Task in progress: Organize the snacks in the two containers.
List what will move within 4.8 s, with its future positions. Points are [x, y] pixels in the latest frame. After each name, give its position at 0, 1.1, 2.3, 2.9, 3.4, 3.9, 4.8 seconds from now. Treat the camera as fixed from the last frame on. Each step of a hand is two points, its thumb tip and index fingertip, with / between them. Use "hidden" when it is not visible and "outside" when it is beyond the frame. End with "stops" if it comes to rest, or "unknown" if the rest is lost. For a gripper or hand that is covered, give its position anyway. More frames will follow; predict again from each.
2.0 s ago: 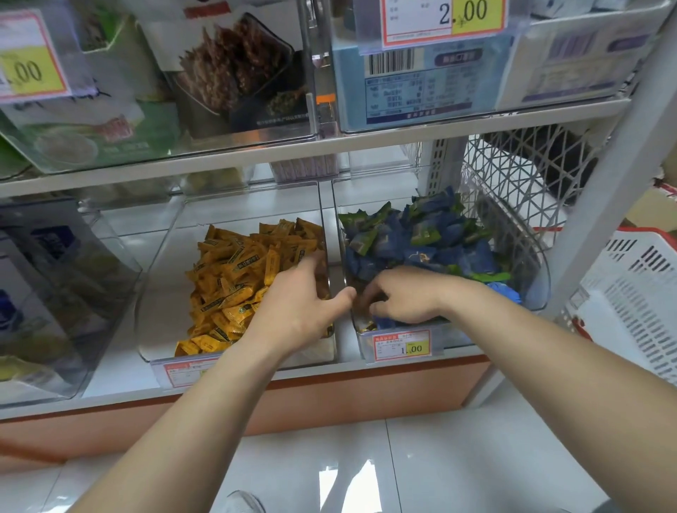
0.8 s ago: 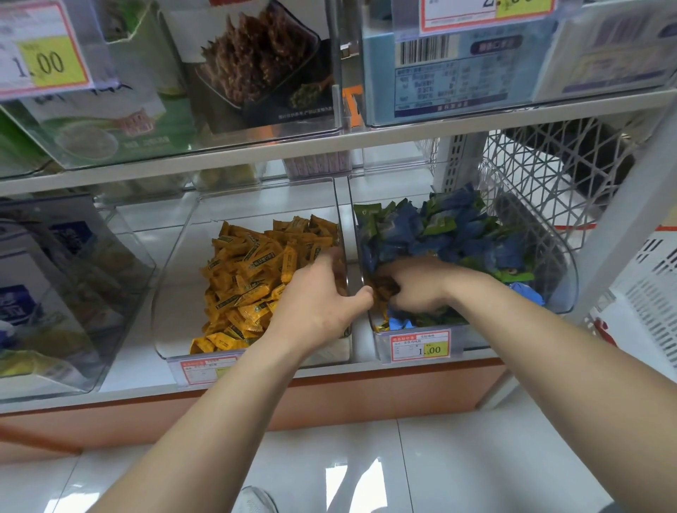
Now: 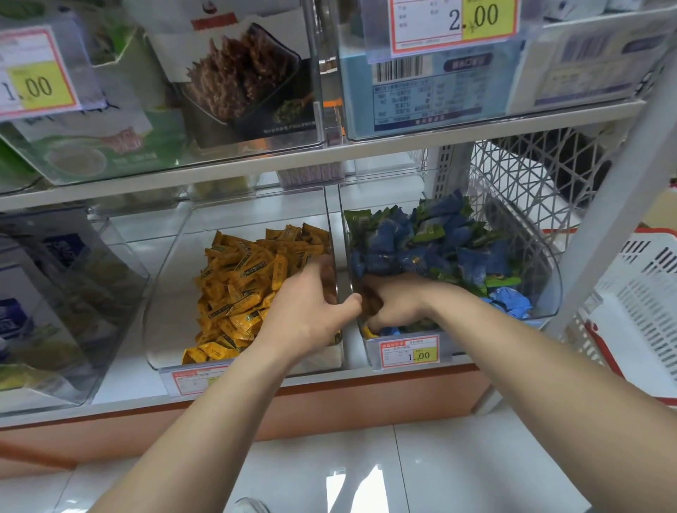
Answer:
bunch of yellow snack packets: [370, 307] [378, 281] [359, 223] [289, 264] hidden hidden hidden
yellow snack packet: hidden hidden [389, 320] [385, 321] [362, 257] hidden hidden
left hand: [360, 290]/[338, 257] [360, 292]/[334, 260] [365, 235]/[355, 229] [306, 269]/[281, 232] [373, 266]/[367, 235] [335, 307]/[326, 276] [356, 323]/[331, 254]
right hand: [365, 328]/[362, 298] [370, 288]/[374, 280] [365, 239]/[372, 217] [391, 315]/[378, 310] [373, 253]/[372, 244] [370, 312]/[358, 306] [372, 324]/[364, 310]

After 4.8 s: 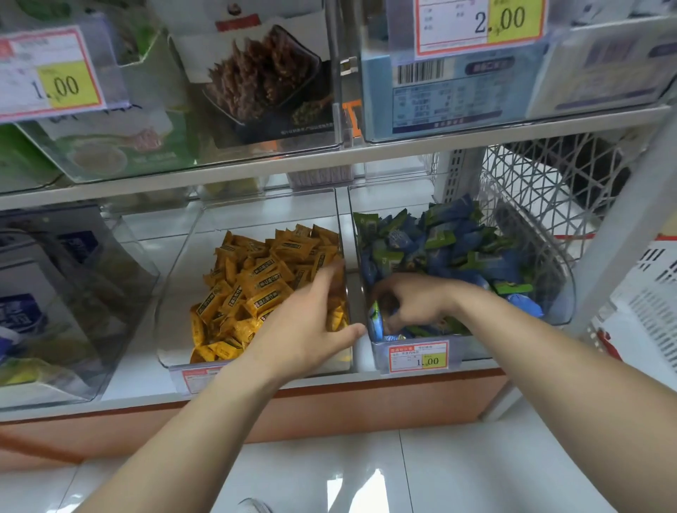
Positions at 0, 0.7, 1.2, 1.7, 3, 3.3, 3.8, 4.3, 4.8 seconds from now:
yellow snack packet: [377, 319] [377, 256] hidden hidden hidden hidden hidden hidden hidden
yellow snack packet: hidden hidden hidden hidden hidden [476, 271] [486, 260] [496, 298] [502, 301]
bunch of yellow snack packets: hidden hidden hidden hidden [515, 266] [515, 266] [515, 266] [490, 263] [489, 266]
left hand: [367, 326]/[343, 256] [390, 264]/[380, 232] [307, 264]/[284, 237] [474, 224]/[474, 206] [431, 272]/[430, 275] [470, 276]/[451, 269] [490, 253]/[491, 246] [495, 278]/[481, 252] [486, 282]/[469, 271]
right hand: [382, 328]/[374, 313] [393, 245]/[389, 240] [485, 280]/[495, 241] [431, 314]/[422, 281] [469, 312]/[453, 287] [465, 316]/[452, 313] [483, 274]/[493, 233] [504, 302]/[489, 278] [506, 299]/[495, 275]

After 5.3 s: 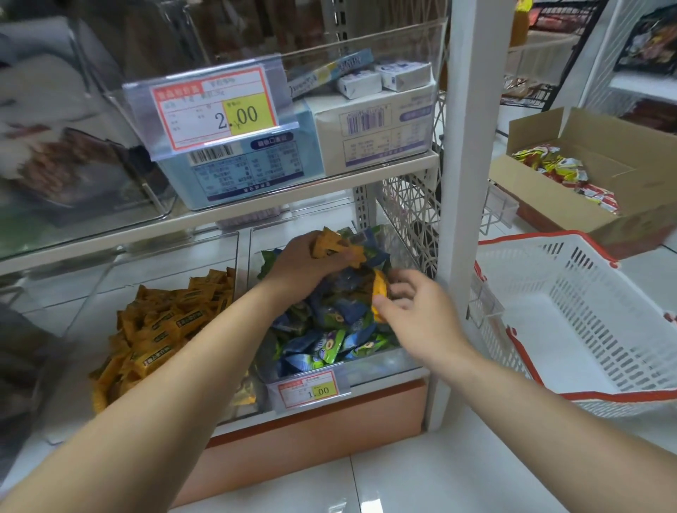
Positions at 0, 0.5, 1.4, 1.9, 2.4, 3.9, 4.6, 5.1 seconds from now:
bunch of yellow snack packets: [336, 248] [280, 272] hidden hidden hidden hidden hidden hidden
bunch of yellow snack packets: hidden hidden hidden [363, 291] [367, 282] [342, 260] [309, 288] [188, 293]
left hand: [353, 250]/[346, 246] [314, 264]/[309, 256] [337, 276]/[337, 267] [336, 309]/[349, 299] [378, 284]/[368, 282] [352, 248]/[347, 237] [326, 300]/[317, 275] [204, 307]/[192, 283]
right hand: [375, 294]/[384, 271] [304, 288]/[316, 276] [312, 372]/[319, 330] [343, 348]/[338, 308] [329, 364]/[332, 327] [344, 320]/[353, 285] [326, 289]/[327, 280] [305, 368]/[311, 314]

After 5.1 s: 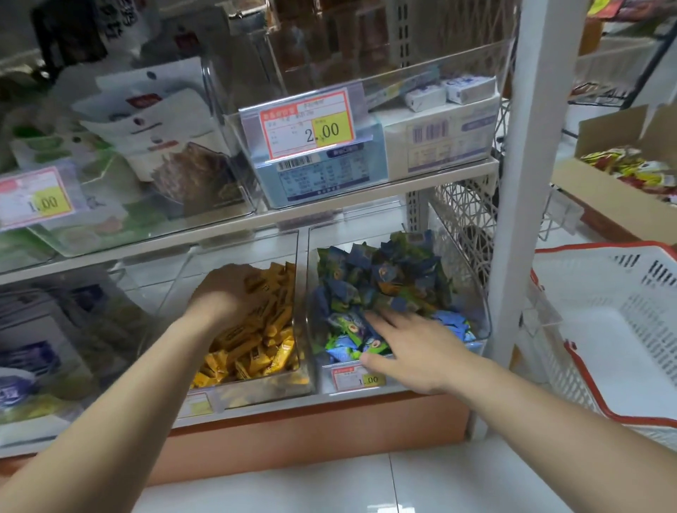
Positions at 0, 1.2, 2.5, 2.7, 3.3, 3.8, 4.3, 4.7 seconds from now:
bunch of yellow snack packets: hidden [392, 286] [385, 264] [294, 257] hidden hidden hidden hidden
left hand: [269, 294]/[260, 273] [399, 303]/[402, 289] [399, 272]/[398, 256] [310, 265]/[304, 243] [321, 312]/[299, 272] [321, 312]/[301, 276] [324, 310]/[302, 273] [328, 297]/[304, 260]
right hand: [359, 354]/[364, 308] [398, 300]/[405, 305] [404, 251]/[405, 247] [406, 268]/[403, 262] [368, 288]/[377, 281] [377, 290]/[372, 286] [382, 269]/[383, 264] [367, 262]/[374, 254]

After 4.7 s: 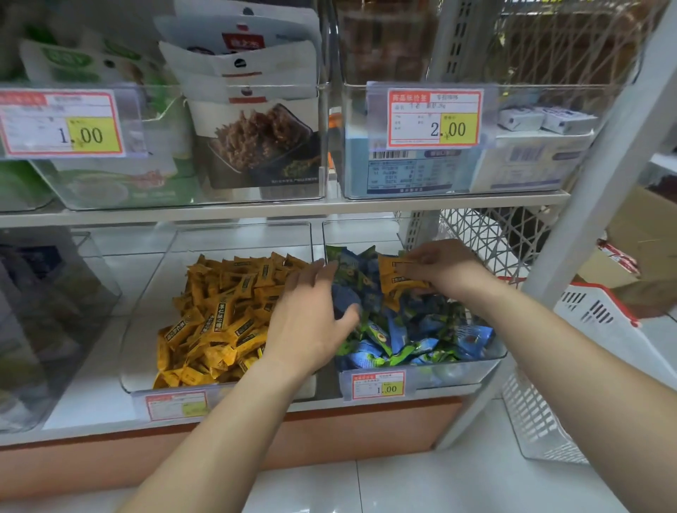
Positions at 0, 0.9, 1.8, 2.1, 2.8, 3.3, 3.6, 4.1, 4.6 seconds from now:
bunch of yellow snack packets: [398, 279] [365, 286] hidden hidden hidden hidden hidden hidden hidden
left hand: [358, 300]/[334, 257] [369, 273]/[368, 264] [388, 324]/[379, 286] [400, 335]/[381, 314] [397, 336]/[371, 327] [394, 337]/[370, 329] [395, 336]/[373, 327] [394, 333]/[373, 321] [384, 307]/[379, 269]
right hand: [395, 269]/[403, 261] [379, 280]/[368, 265] [378, 289]/[374, 278] [394, 308]/[411, 326] [365, 292]/[376, 290] [365, 299]/[359, 289] [364, 297]/[364, 298] [380, 286]/[378, 272] [379, 308]/[372, 279]

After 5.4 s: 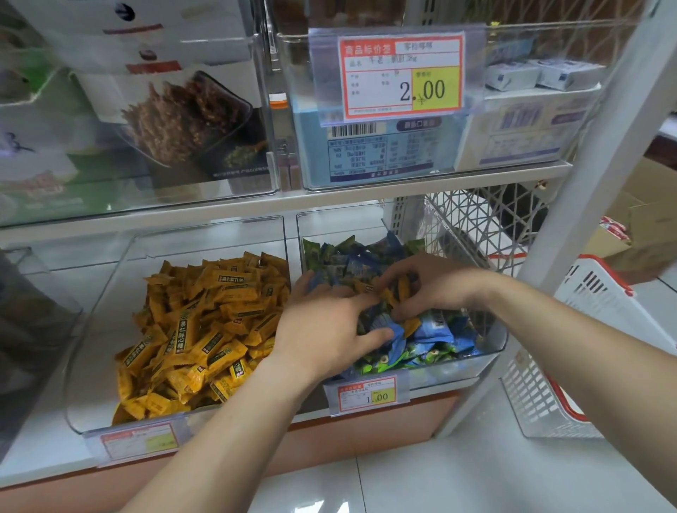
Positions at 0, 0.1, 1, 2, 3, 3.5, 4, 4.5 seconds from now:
bunch of yellow snack packets: [396, 295] [395, 294] [306, 257] [259, 276] hidden hidden hidden hidden
yellow snack packet: hidden hidden hidden hidden [230, 245] [207, 263] hidden hidden
left hand: [395, 326]/[379, 294] [390, 327]/[377, 295] [318, 255]/[308, 221] [272, 277]/[266, 245] [243, 252]/[230, 239] [218, 271]/[193, 228] [315, 304]/[302, 270] [315, 304]/[298, 266]
right hand: [389, 314]/[373, 290] [392, 313]/[375, 290] [363, 237]/[357, 233] [364, 285]/[367, 277] [249, 268]/[253, 258] [321, 272]/[321, 257] [331, 342]/[318, 307] [324, 301]/[322, 290]

